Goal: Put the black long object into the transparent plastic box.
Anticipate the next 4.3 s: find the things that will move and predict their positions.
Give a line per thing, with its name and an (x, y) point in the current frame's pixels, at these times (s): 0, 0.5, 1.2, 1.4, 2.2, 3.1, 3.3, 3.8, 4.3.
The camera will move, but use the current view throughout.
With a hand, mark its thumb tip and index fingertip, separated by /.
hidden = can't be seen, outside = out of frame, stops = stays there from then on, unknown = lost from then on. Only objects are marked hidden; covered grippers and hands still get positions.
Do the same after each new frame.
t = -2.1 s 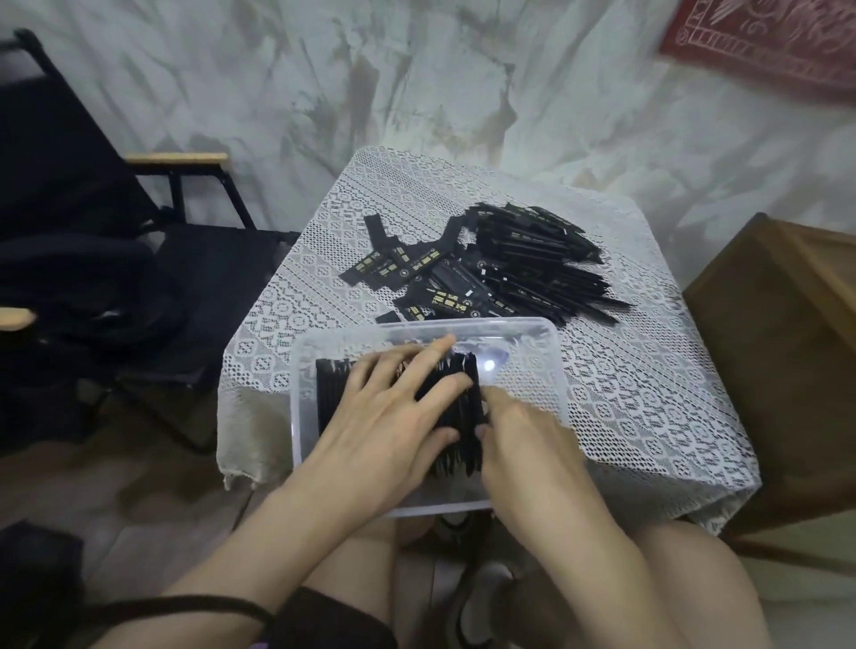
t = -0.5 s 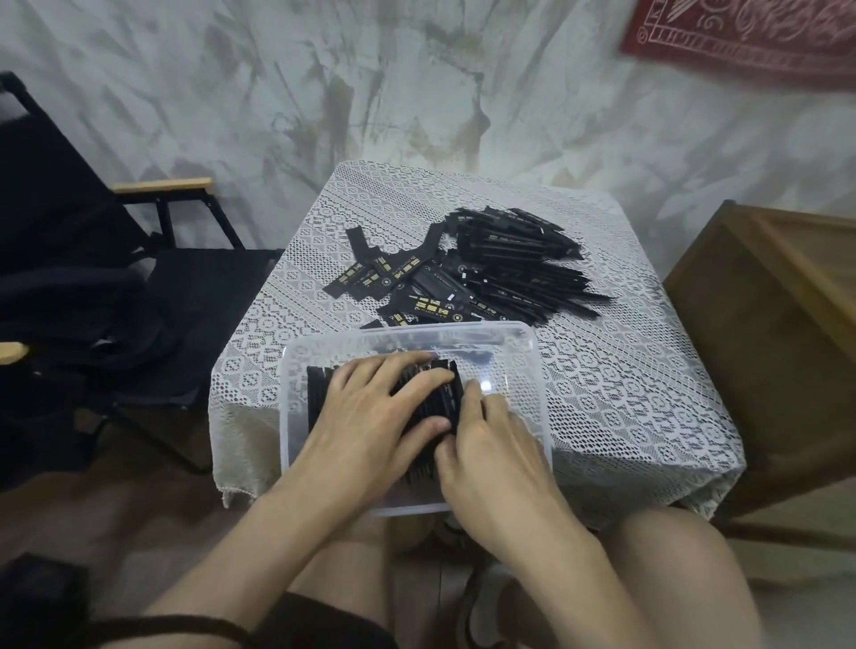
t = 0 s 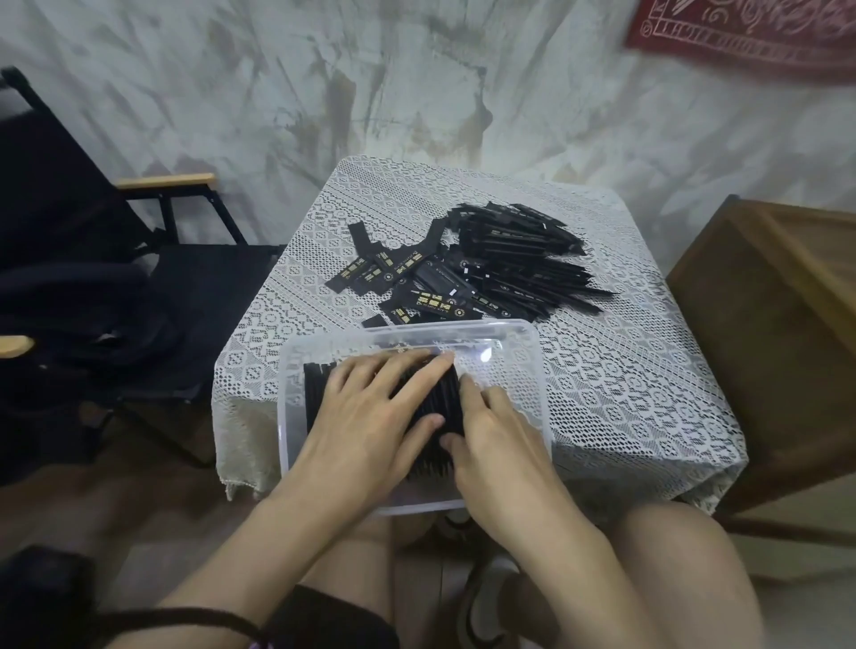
left hand: (434, 410)/(439, 351) (430, 401)/(423, 340) (434, 401)/(414, 343) (432, 401)/(417, 346) (425, 408)/(407, 348) (457, 442)/(461, 377) (475, 486)/(453, 381) (461, 499)/(442, 397) (458, 498)/(450, 407)
right hand: (447, 426)/(464, 360) (443, 406)/(445, 376) (457, 409)/(455, 375) (461, 410)/(461, 378) (445, 404)/(440, 379) (473, 419)/(455, 396) (480, 427)/(451, 404) (485, 439)/(456, 412) (486, 430)/(469, 398)

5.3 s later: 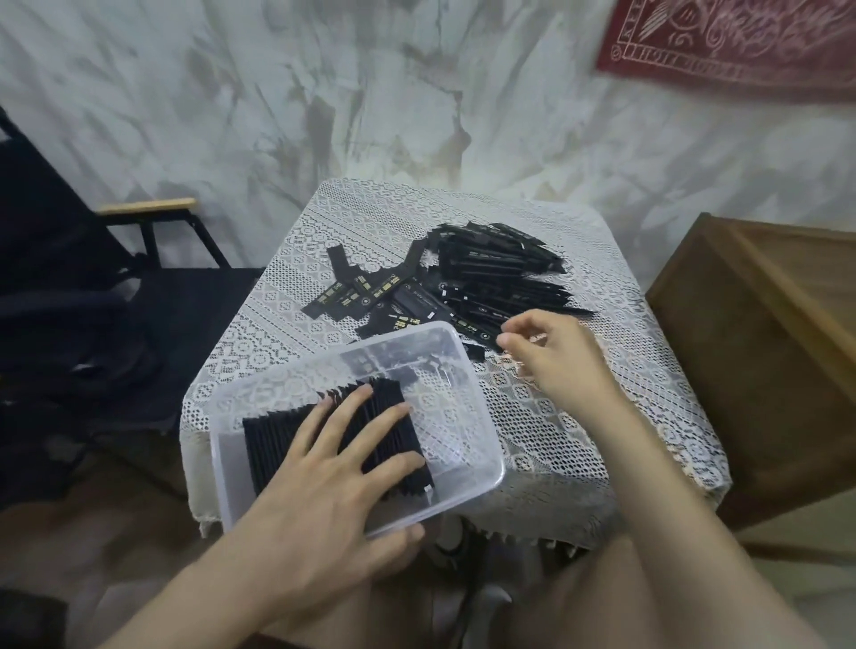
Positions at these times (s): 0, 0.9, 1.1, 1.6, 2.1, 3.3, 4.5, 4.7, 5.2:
bunch of long black sachets: hidden (493, 321) (495, 335) (498, 342) (501, 355) (424, 424) (428, 440) (434, 443) (437, 441)
left hand: (421, 529)/(414, 470) (430, 535)/(415, 468) (431, 538)/(415, 470) (433, 535)/(417, 469) (432, 533)/(416, 468) (432, 535)/(420, 455) (451, 545)/(431, 394) (452, 546)/(432, 399) (449, 541)/(437, 408)
right hand: (502, 336)/(501, 334) (499, 326)/(492, 320) (497, 339)/(491, 326) (499, 355)/(494, 337) (495, 361)/(502, 345) (440, 426)/(432, 422) (451, 438)/(434, 418) (453, 449)/(433, 428) (462, 457)/(442, 440)

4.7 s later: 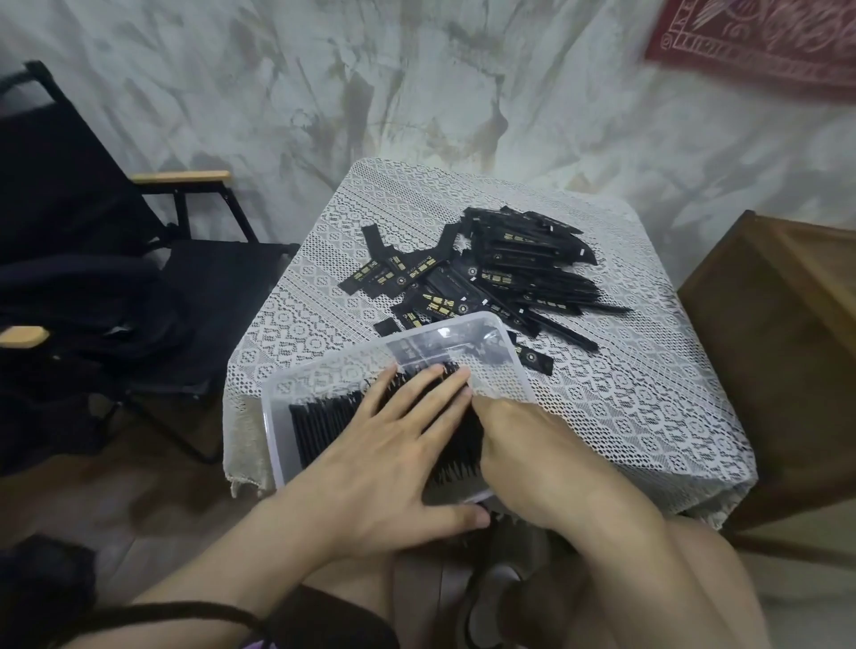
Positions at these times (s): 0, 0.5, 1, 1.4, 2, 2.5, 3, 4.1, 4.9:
bunch of long black sachets: (523, 355) (523, 355) (523, 355) (512, 337) (543, 350) (592, 341) (541, 352) (478, 397) (488, 382)
left hand: (492, 514)/(473, 376) (488, 509)/(476, 385) (489, 506)/(487, 399) (495, 502)/(482, 408) (492, 505)/(484, 406) (488, 506)/(477, 417) (486, 506)/(474, 418) (483, 498)/(483, 397) (484, 504)/(482, 396)
right hand: (492, 424)/(470, 404) (502, 432)/(480, 416) (567, 337)/(539, 342) (497, 350)/(494, 321) (527, 353)/(544, 352) (579, 345)/(592, 343) (480, 346)/(495, 345) (480, 380)/(476, 356) (497, 414)/(481, 391)

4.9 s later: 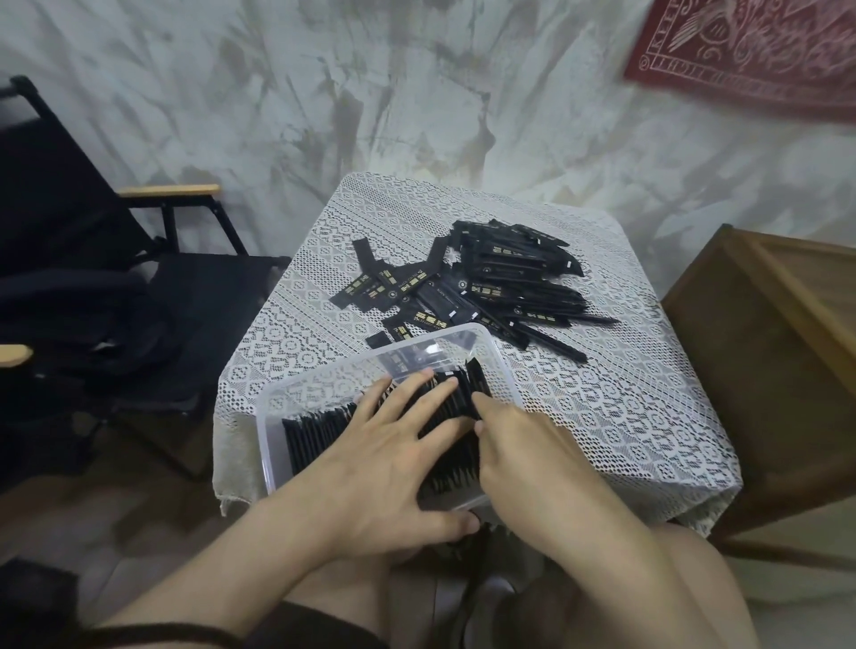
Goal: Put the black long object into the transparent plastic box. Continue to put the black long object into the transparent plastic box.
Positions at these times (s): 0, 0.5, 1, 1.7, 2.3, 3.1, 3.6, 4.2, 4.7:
transparent plastic box: (395, 428) (392, 427) (403, 427) (448, 388) (437, 396) (389, 412) (392, 409) (401, 402) (456, 371)
bunch of long black sachets: (480, 399) (499, 409) (568, 430) (568, 430) (568, 430) hidden hidden hidden hidden
bunch of long black sachets: hidden hidden hidden (428, 349) (428, 349) (426, 358) (433, 357) (460, 307) (544, 329)
left hand: (478, 518)/(474, 409) (479, 518)/(487, 400) (452, 529)/(453, 437) (393, 441)/(343, 336) (364, 464)/(343, 410) (306, 480)/(290, 403) (314, 473)/(298, 402) (325, 470)/(306, 408) (402, 440)/(372, 388)
right hand: (489, 428)/(473, 405) (490, 412)/(480, 375) (509, 403)/(526, 393) (539, 395)/(543, 371) (545, 368)/(538, 383) (382, 358)/(434, 330) (391, 358)/(428, 343) (435, 303)/(435, 293) (519, 315)/(539, 310)

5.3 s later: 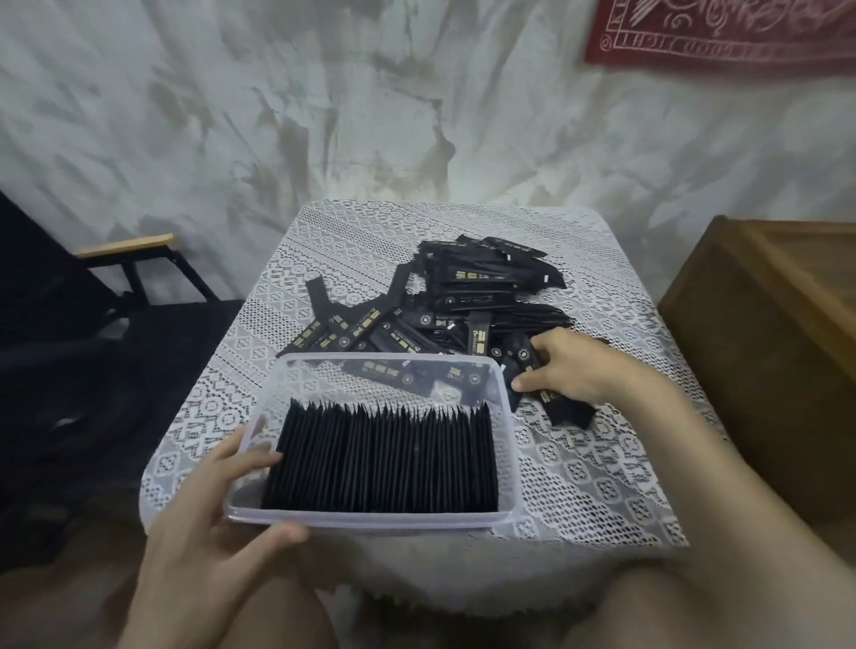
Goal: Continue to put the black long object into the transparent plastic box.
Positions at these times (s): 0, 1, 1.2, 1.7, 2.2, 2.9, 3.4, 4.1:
transparent plastic box: (379, 442) (374, 450) (373, 453) (375, 458) (366, 464) (385, 455) (379, 462) (381, 455)
bunch of long black sachets: (542, 379) (501, 367) (502, 367) (490, 364) (492, 392) (471, 328) (279, 473) (295, 460)
left hand: (306, 541)/(285, 457) (298, 551)/(254, 422) (293, 552)/(254, 425) (294, 558)/(254, 438) (277, 576)/(258, 484) (322, 555)/(290, 484) (299, 562)/(253, 437) (296, 560)/(258, 436)
right hand: (508, 384)/(523, 380) (467, 354)/(475, 359) (449, 370)/(475, 352) (459, 352)/(469, 360) (455, 399)/(455, 385) (467, 315)/(459, 296) (273, 453)/(309, 427) (287, 446)/(301, 402)

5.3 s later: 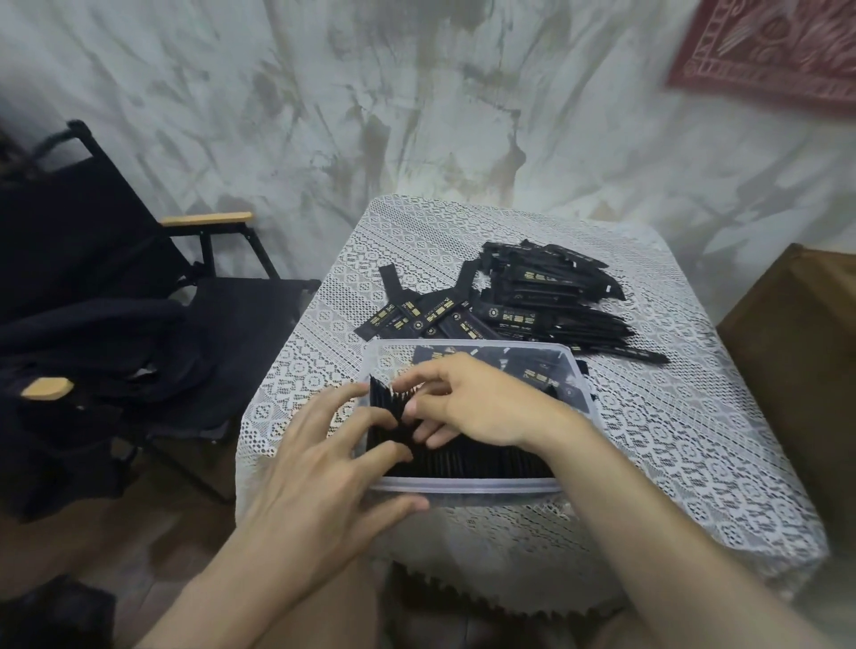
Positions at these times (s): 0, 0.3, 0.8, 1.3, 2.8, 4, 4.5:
bunch of long black sachets: hidden hidden (573, 334) (579, 329) (584, 343) (590, 352) (581, 350)
right hand: (413, 400)/(396, 387) (512, 303)/(497, 303) (559, 346)/(559, 322) (568, 327)/(562, 317) (572, 352)/(574, 347) (573, 361)/(578, 348) (552, 359)/(560, 351)

